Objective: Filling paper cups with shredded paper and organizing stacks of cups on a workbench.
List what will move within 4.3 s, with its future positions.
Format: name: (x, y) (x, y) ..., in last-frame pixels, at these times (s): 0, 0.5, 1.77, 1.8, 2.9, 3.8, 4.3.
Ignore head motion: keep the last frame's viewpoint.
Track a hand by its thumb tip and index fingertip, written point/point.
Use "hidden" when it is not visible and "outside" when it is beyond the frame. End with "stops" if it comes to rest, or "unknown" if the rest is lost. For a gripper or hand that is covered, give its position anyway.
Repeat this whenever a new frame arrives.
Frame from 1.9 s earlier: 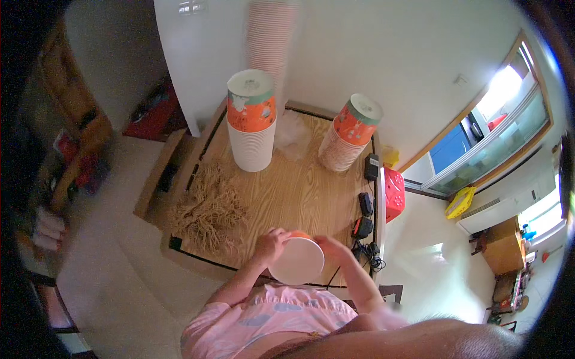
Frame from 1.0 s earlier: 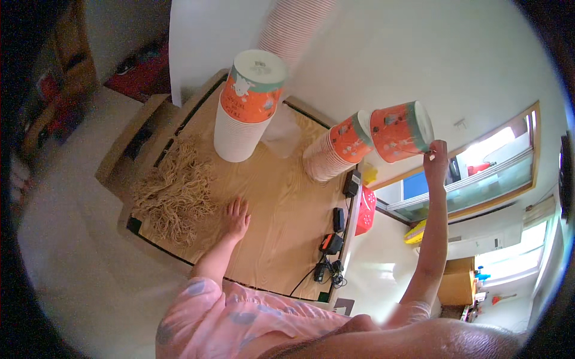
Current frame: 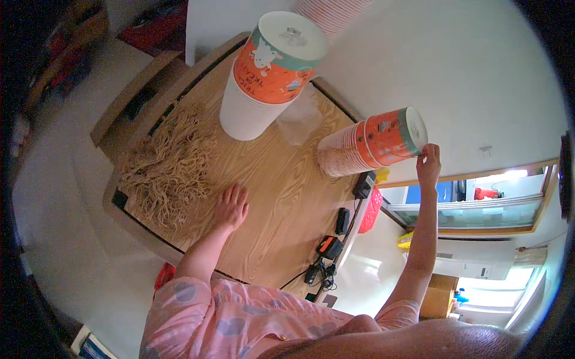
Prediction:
orange and green paper bucket: (279, 57) (279, 57) (279, 57) (279, 57) (285, 62) (311, 36) (257, 179)
left hand: (246, 205)/(244, 191) (247, 205)/(244, 190) (246, 204)/(244, 189) (246, 204)/(244, 189) (240, 72)/(239, 75) (260, 43)/(261, 41) (222, 98)/(219, 82)
right hand: (424, 154)/(425, 148) (418, 158)/(419, 150) (400, 164)/(403, 143) (400, 164)/(404, 143) (309, 100)/(303, 100) (336, 78)/(331, 82) (285, 215)/(283, 210)

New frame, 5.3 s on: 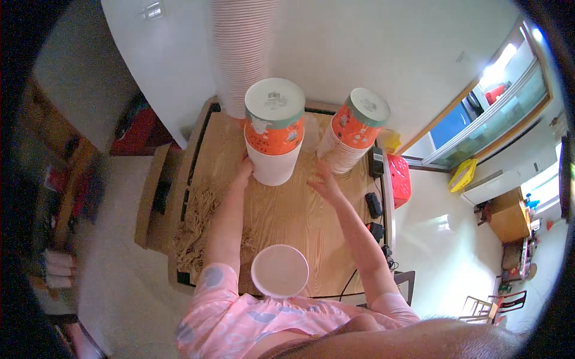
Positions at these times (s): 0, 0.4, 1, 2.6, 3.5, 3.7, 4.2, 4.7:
stack of upside-down paper buckets: (274, 133) (316, 133) (270, 133) (271, 138) stops
strand of brown twine: hidden hidden hidden hidden (194, 205) (176, 220) (294, 288) (301, 284)
left hand: (256, 159)/(253, 152) (288, 170)/(284, 153) (255, 168)/(247, 150) (189, 202)/(190, 206) (179, 198)/(178, 199) (147, 193)/(151, 194) (290, 275)/(288, 273) (303, 286)/(300, 284)
right hand: (309, 185)/(317, 161) (319, 180)/(332, 155) (281, 182)/(294, 156) (350, 258)/(353, 245) (344, 261)/(342, 253) (343, 261)/(342, 253) (320, 275)/(309, 275) (308, 278)/(305, 280)

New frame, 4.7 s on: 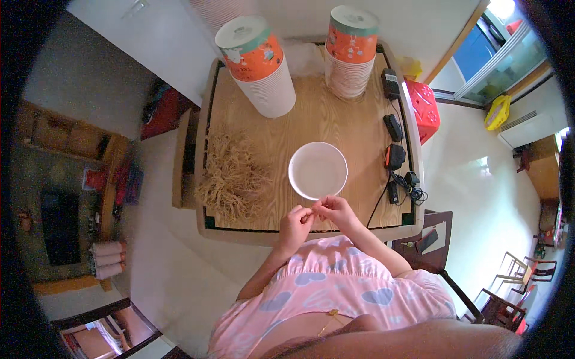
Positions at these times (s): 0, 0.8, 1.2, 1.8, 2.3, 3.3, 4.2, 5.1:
orange and green paper bucket: (317, 171) (317, 171) (317, 171) (317, 171) (317, 171) (317, 171) (313, 180) (309, 189)
strand of brown twine: (312, 213) (312, 214) (303, 215) (321, 210) (322, 213) (322, 214) (287, 185) (298, 202)
left hand: (314, 215)/(311, 212) (294, 220)/(292, 219) (280, 223)/(278, 217) (318, 211)/(317, 209) (319, 213)/(318, 212) (318, 214)/(317, 212) (292, 175)/(290, 174) (330, 184)/(328, 184)
right hand: (318, 205)/(315, 208) (336, 203)/(332, 203) (328, 209)/(327, 208) (326, 211)/(326, 212) (327, 206)/(329, 221) (326, 215)/(327, 216) (338, 175)/(340, 166) (342, 179)/(338, 178)

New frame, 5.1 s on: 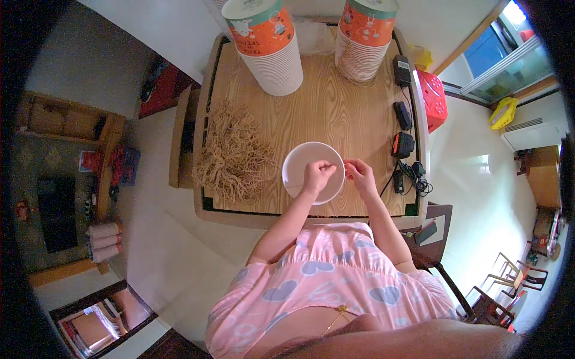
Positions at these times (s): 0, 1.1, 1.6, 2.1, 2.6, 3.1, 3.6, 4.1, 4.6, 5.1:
orange and green paper bucket: (313, 172) (312, 172) (312, 172) (312, 172) (314, 170) (334, 198) (331, 201) (336, 201) stops
strand of brown twine: (301, 186) (301, 187) (300, 187) (302, 186) (343, 168) (338, 164) (340, 168) (343, 161) (337, 163) (345, 165)
left hand: (335, 168)/(333, 168) (336, 169)/(335, 168) (336, 168)/(336, 168) (335, 166)/(335, 166) (331, 162)/(335, 149) (333, 169)/(328, 167) (338, 169)/(338, 168) (338, 166)/(338, 168) (339, 166)/(337, 165) (340, 171)/(338, 170)
right hand: (348, 164)/(344, 162) (347, 165)/(343, 164) (347, 166)/(342, 164) (346, 165)/(342, 164) (350, 159)/(350, 162) (350, 155)/(350, 157) (348, 153)/(348, 155) (359, 144)/(357, 146) (342, 167)/(344, 163) (355, 160)/(355, 157)

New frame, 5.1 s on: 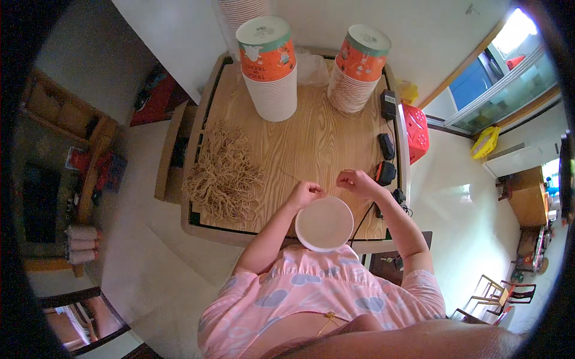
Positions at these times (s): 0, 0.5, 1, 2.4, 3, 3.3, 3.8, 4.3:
strand of brown twine: (331, 189) (330, 188) (330, 189) (318, 186) (315, 187) (318, 187) stops
left hand: (326, 195)/(323, 194) (325, 195)/(322, 194) (325, 195)/(322, 195) (320, 180)/(319, 183) stops
right hand: (340, 185)/(340, 183) (338, 182)/(341, 183) (339, 179)/(342, 180) (324, 198)/(321, 191) (321, 202)/(318, 195) (325, 195)/(323, 189) (321, 189)/(325, 187) (325, 190)/(326, 187)

